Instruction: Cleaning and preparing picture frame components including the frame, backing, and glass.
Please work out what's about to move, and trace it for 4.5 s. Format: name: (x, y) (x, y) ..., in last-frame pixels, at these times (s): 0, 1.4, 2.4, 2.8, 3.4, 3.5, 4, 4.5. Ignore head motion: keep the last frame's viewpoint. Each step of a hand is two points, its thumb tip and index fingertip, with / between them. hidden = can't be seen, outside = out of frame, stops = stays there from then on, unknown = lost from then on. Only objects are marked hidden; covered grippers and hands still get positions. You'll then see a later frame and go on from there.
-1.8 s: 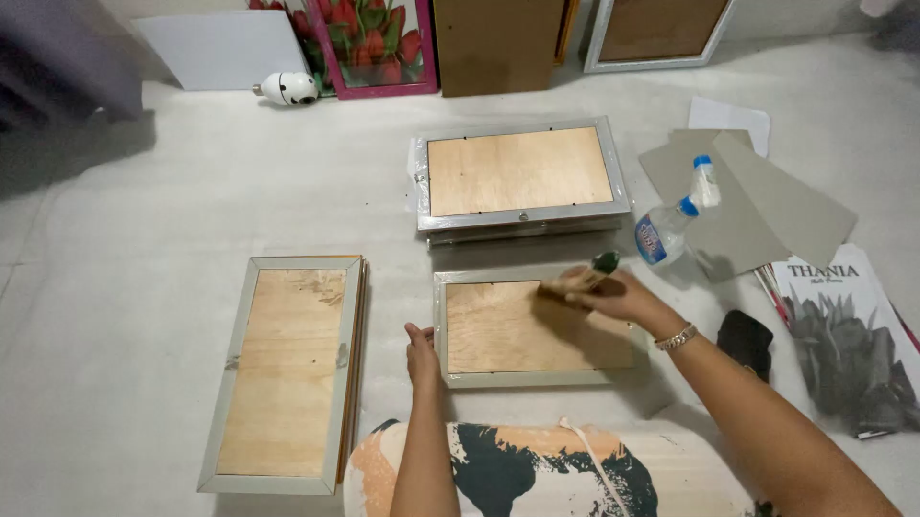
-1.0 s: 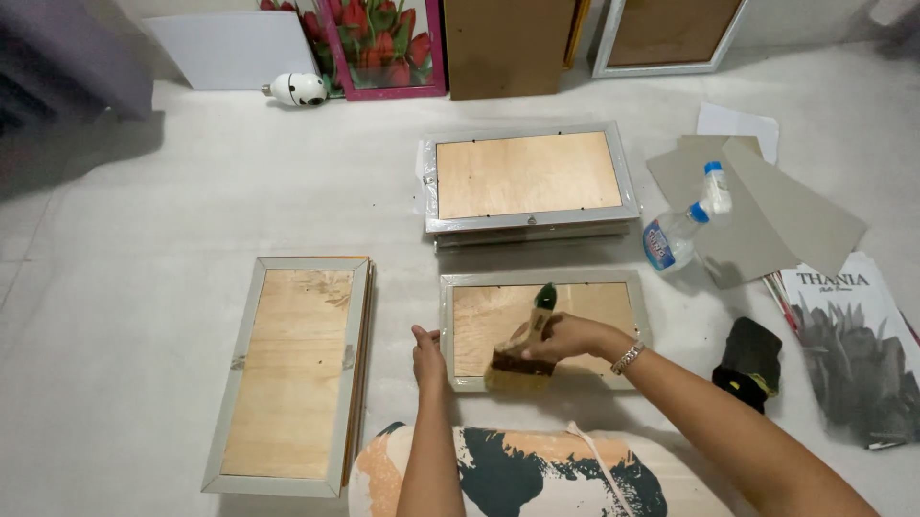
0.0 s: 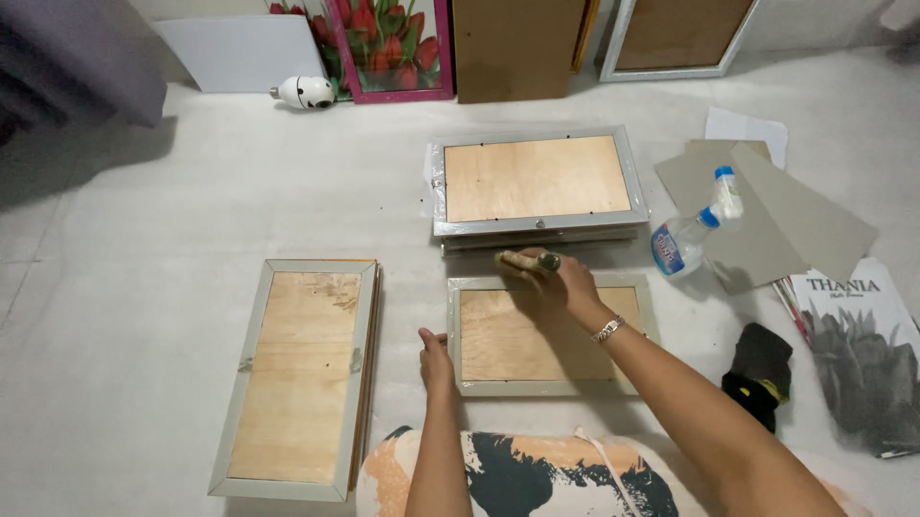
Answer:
wide paintbrush with green-tipped wooden handle: (525, 264) (482, 261) (607, 290) (510, 314) (528, 333) (488, 348) (695, 328) (493, 366)
right hand: (519, 274)/(520, 259) (481, 276)/(493, 277) (601, 296)/(613, 308) (505, 324)/(518, 329) (513, 345)/(525, 348) (481, 363)/(494, 363) (680, 341)/(698, 355) (480, 380)/(494, 388)

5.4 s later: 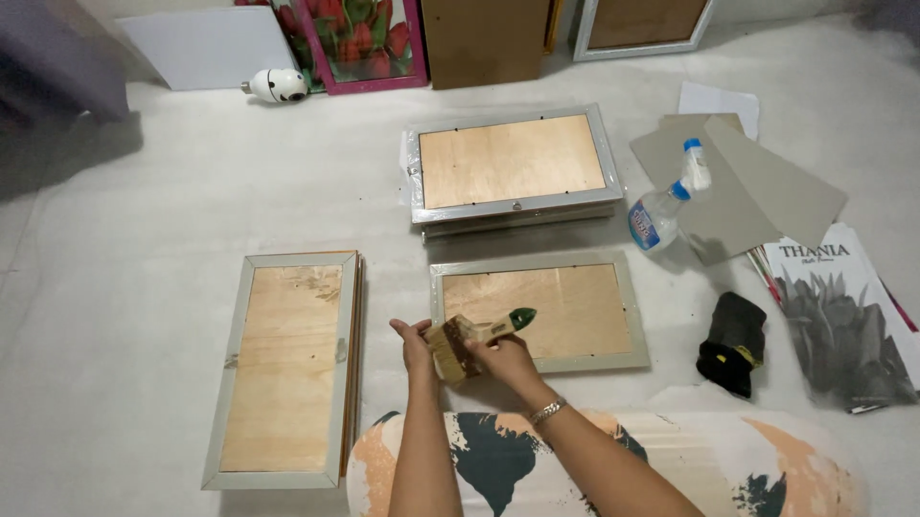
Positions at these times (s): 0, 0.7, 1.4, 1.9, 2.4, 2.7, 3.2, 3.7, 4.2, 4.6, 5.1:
wide paintbrush with green-tipped wooden handle: (471, 339) (499, 320) (626, 289) (528, 283) (513, 279) (489, 271) (620, 331) (606, 245) (591, 235) (527, 314) (497, 333)
right hand: (468, 350)/(482, 349) (496, 328)/(509, 333) (617, 297)/(627, 309) (519, 293)/(530, 295) (511, 289)/(520, 293) (480, 278)/(494, 282) (601, 334)/(621, 326) (596, 255)/(620, 258) (585, 241)/(607, 244) (525, 318)/(531, 310) (498, 343)/(498, 330)

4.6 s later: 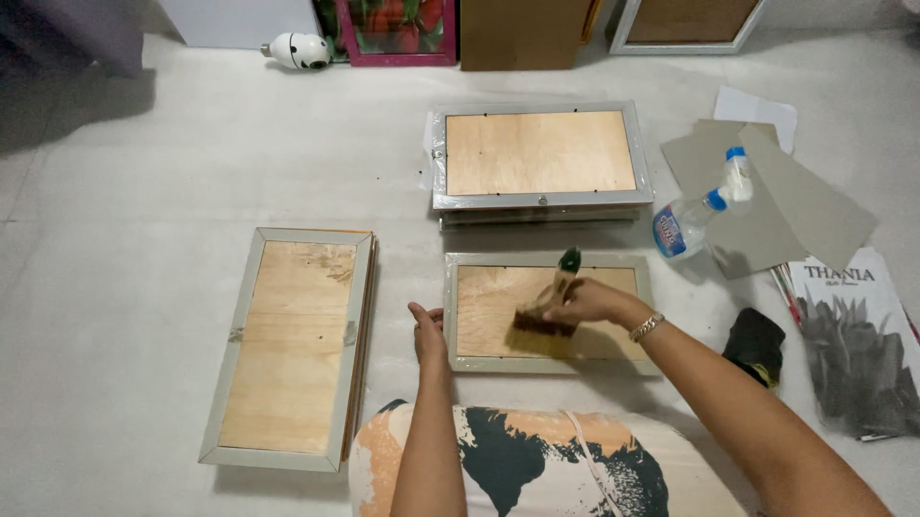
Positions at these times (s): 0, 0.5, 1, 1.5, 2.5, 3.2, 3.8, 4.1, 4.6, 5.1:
wide paintbrush with green-tipped wooden handle: (546, 314) (513, 331) (490, 317) (475, 227) (509, 306) (564, 316) (671, 317) (698, 314) (715, 316) (714, 326)
left hand: (411, 303)/(449, 311) (413, 303)/(451, 313) (407, 302)/(450, 311) (407, 304)/(451, 312) (408, 302)/(450, 309) (412, 303)/(451, 310) (416, 301)/(453, 309) (432, 304)/(449, 315) (451, 321)/(444, 325) (470, 316)/(462, 312)
right hand: (546, 318)/(551, 311) (515, 341)/(515, 328) (488, 326)/(495, 319) (469, 233)/(486, 254) (502, 309)/(510, 315) (552, 323)/(563, 338) (660, 318)/(681, 334) (689, 319)/(701, 319) (720, 330)/(696, 296) (665, 328)/(663, 307)

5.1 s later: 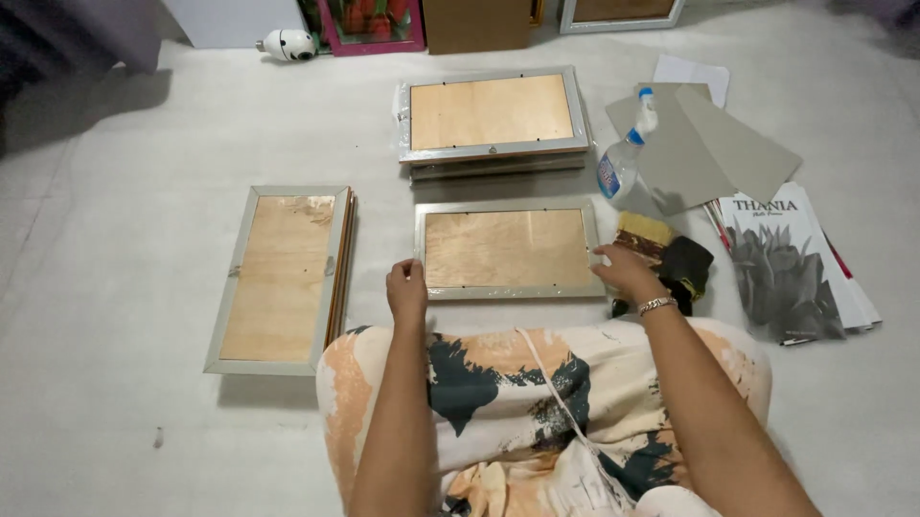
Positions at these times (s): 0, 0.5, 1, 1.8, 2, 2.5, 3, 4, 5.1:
left hand: (420, 263)/(416, 265) (419, 290)/(409, 289) (430, 301)/(409, 289) (418, 281)/(420, 288) (419, 282)/(422, 290) (421, 281)/(425, 289) (421, 281)/(425, 290) (424, 283)/(429, 292) (425, 287)/(427, 298)
right hand: (595, 272)/(595, 257) (575, 290)/(579, 278) (578, 292)/(592, 276) (576, 293)/(584, 282) (576, 293)/(583, 282) (575, 300)/(583, 281) (580, 292)/(579, 277) (485, 301)/(486, 292) (478, 314)/(475, 299)

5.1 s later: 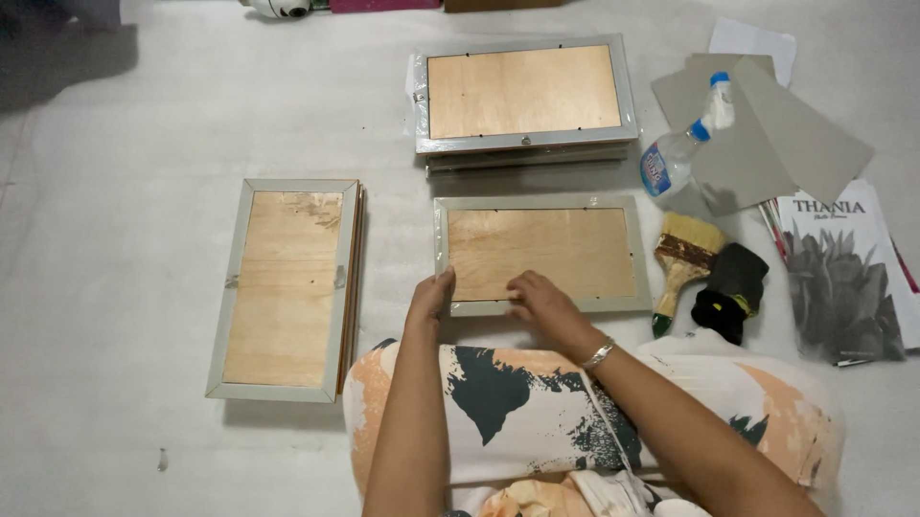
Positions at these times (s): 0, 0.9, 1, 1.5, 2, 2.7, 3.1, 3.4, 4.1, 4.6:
left hand: (451, 270)/(452, 281) (457, 276)/(444, 277) (456, 276)/(442, 276) (447, 274)/(437, 273) (448, 274)/(433, 268) (450, 261)/(433, 255) (450, 262)/(433, 255) (448, 259)/(435, 255) (448, 269)/(432, 254) (463, 265)/(448, 249)
right hand: (517, 311)/(514, 293) (599, 305)/(596, 303) (596, 308)/(599, 303) (632, 260)/(649, 258) (600, 219)/(613, 206) (547, 206)/(559, 202) (480, 217)/(483, 202) (485, 215)/(486, 205) (467, 249)/(458, 241) (452, 234)/(447, 230)

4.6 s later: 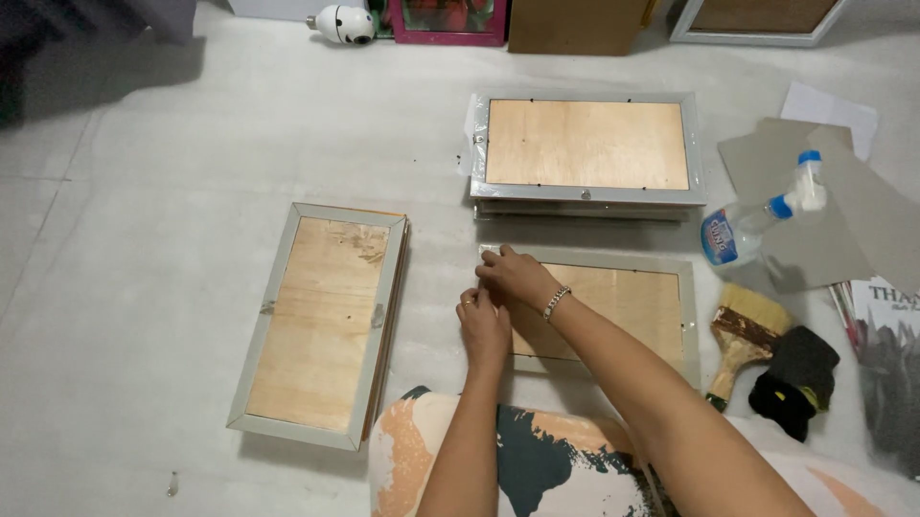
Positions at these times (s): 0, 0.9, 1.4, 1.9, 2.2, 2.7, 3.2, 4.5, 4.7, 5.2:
plywood backing board: (589, 313) (589, 313) (583, 310) (587, 308) (587, 308) (592, 310) (581, 296) (585, 214) stops
left hand: (502, 312)/(489, 293) (500, 308)/(485, 288) (505, 308)/(487, 282) (506, 304)/(490, 290) (505, 300)/(493, 290) (503, 295)/(494, 282) (474, 293)/(472, 278) (502, 293)/(485, 277) (526, 352)/(506, 320) (558, 352)/(553, 325)
right hand: (493, 277)/(488, 272) (494, 270)/(489, 267) (498, 274)/(489, 266) (492, 263)/(480, 260) (552, 269)/(537, 242) (693, 347)/(689, 330) (738, 289)/(694, 293) (682, 322)/(680, 307) (638, 355)/(640, 331) (585, 356)/(574, 340)

